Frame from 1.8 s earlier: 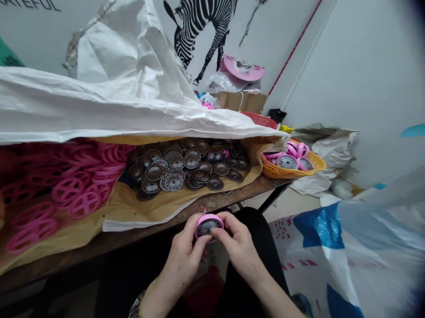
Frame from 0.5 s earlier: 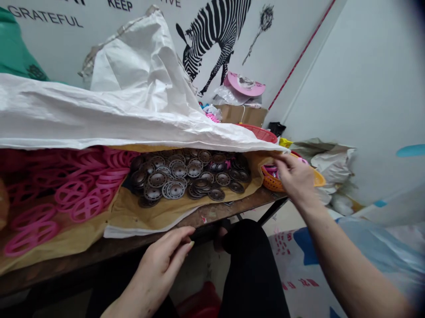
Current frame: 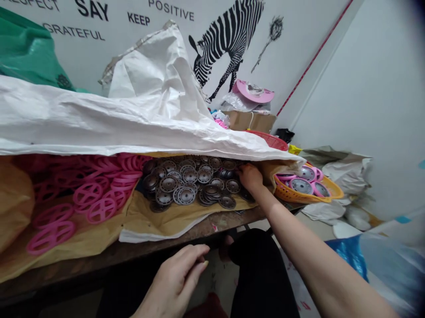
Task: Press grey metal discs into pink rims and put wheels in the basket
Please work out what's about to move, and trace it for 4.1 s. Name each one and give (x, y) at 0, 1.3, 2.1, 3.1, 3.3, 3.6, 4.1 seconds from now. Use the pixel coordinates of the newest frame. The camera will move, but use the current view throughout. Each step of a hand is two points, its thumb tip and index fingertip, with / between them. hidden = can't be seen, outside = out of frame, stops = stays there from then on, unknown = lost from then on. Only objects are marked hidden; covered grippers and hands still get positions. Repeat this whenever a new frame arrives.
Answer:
pink plastic rim: hidden (233, 168) (193, 222) (209, 232) (213, 238) (217, 247) (221, 244)
grey metal disc: hidden hidden hidden (226, 225) (233, 229) (225, 240) (223, 247)
left hand: (202, 262)/(213, 250) (206, 236)/(210, 226) (200, 221)/(195, 215) (212, 234)/(213, 226) (206, 241)/(217, 237) (209, 246)/(216, 229) (224, 246)/(224, 239)
right hand: (239, 171)/(239, 170) (239, 170)/(239, 169) (224, 190)/(226, 180) (233, 221)/(235, 224) (239, 227)/(239, 227) (232, 235)/(233, 238) (228, 240)/(230, 233)

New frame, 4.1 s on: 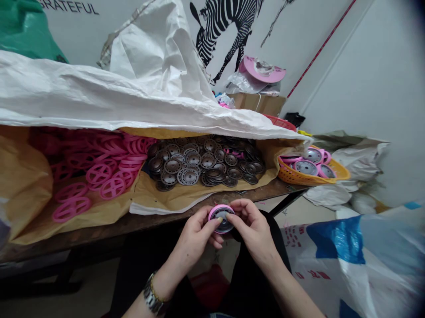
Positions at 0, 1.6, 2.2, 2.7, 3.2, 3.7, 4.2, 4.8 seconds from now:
pink plastic rim: (221, 218) (335, 156) (309, 154) stops
grey metal disc: (222, 221) (335, 155) (309, 154) stops
pink plastic rim: hidden hidden hidden hidden hidden (241, 151) (220, 197) (211, 211)
left hand: (223, 219)/(224, 214) (228, 228)/(231, 212) (228, 233)/(234, 224) (224, 234)/(232, 228) (224, 236)/(232, 229) (222, 230)/(229, 224) (214, 213)/(211, 192) (213, 207)/(211, 207)
right hand: (227, 214)/(229, 208) (335, 157)/(342, 151) (259, 160)/(254, 160) (241, 153)/(239, 155) (237, 153)/(233, 148) (244, 152)/(243, 153) (229, 203)/(230, 208) (240, 179)/(233, 174)

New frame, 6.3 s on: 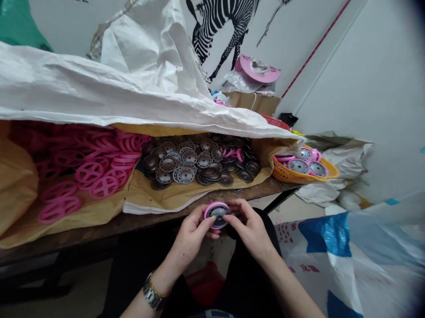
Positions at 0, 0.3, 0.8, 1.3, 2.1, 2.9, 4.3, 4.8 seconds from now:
pink plastic rim: (217, 215) (221, 217) (221, 222) (225, 224) (320, 150) (309, 154) stops
grey metal disc: (218, 216) (222, 221) (221, 227) (225, 227) (320, 150) (309, 153) stops
grey metal disc: hidden hidden hidden hidden hidden hidden (204, 207) (220, 220)
left hand: (217, 217)/(218, 210) (220, 221)/(224, 214) (219, 219)/(222, 227) (225, 231)/(227, 215) (227, 236)/(230, 223) (223, 239)/(231, 229) (203, 205)/(209, 209) (203, 216)/(206, 219)
right hand: (224, 216)/(225, 209) (227, 218)/(224, 215) (224, 222)/(224, 226) (228, 223)/(227, 226) (318, 146)/(318, 146) (227, 173)/(225, 168) (215, 215)/(207, 212) (218, 218)/(217, 222)

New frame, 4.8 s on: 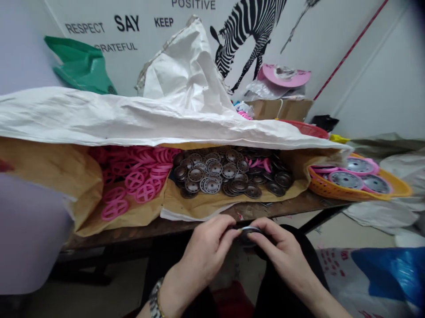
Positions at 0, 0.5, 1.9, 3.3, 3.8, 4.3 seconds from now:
grey metal disc: (250, 233) (257, 252) (251, 232) (251, 246) (277, 236) (350, 168)
pink plastic rim: hidden hidden (239, 231) (251, 243) (277, 236) (351, 169)
left hand: (234, 227)/(236, 231) (165, 168)/(164, 168) (231, 250)/(235, 222) (250, 236)/(252, 243) (266, 254)/(260, 231) (235, 251)/(239, 235)
right hand: (249, 231)/(248, 236) (258, 247)/(261, 257) (254, 224)/(252, 229) (257, 244)/(254, 244) (289, 235)/(282, 227) (354, 165)/(361, 162)

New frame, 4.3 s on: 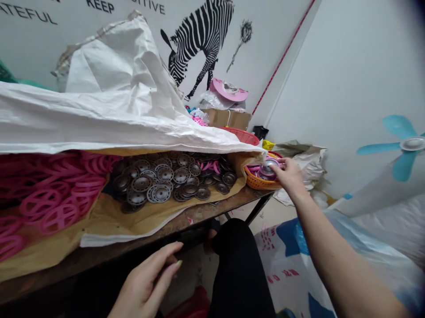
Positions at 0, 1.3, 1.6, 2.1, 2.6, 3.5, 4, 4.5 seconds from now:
grey metal disc: (269, 168) (255, 173) stops
pink plastic rim: (270, 169) (255, 174) stops
pink plastic rim: hidden hidden (71, 187) (127, 227) (162, 233) (191, 245) (194, 251) (196, 251)
grey metal disc: hidden (199, 197) (199, 197) (206, 196) (213, 195) (194, 246) (194, 256) (196, 251)
left hand: (177, 264)/(183, 245) (101, 187)/(83, 192) (89, 183)/(76, 188) (138, 239)/(134, 235) (168, 247)/(164, 235) (193, 250)/(195, 243) (193, 249)/(194, 259) (198, 257)/(201, 241)
right hand: (270, 166)/(275, 163) (211, 223)/(207, 221) (207, 209)/(204, 207) (195, 201)/(202, 194) (211, 196)/(209, 196) (196, 242)/(195, 237) (196, 252)/(196, 255) (200, 249)/(198, 248)

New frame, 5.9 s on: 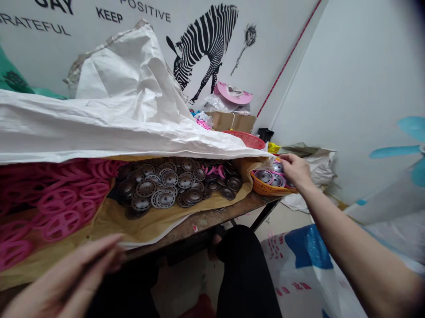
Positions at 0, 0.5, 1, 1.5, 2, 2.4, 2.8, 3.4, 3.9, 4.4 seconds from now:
pink plastic rim: hidden hidden hidden (46, 208) (152, 241) (158, 236) (178, 237) (188, 249) (196, 252) (198, 258)
grey metal disc: hidden hidden hidden hidden hidden (196, 200) (205, 227) (201, 246) (197, 256) (198, 266)
right hand: (280, 160)/(277, 157) (265, 195)/(261, 189) (236, 233)/(230, 226) (212, 214)/(206, 211) (188, 198)/(196, 191) (194, 197)/(197, 191) (207, 222)/(207, 220) (203, 239)/(206, 241) (199, 252)/(196, 246) (200, 261)/(199, 264)

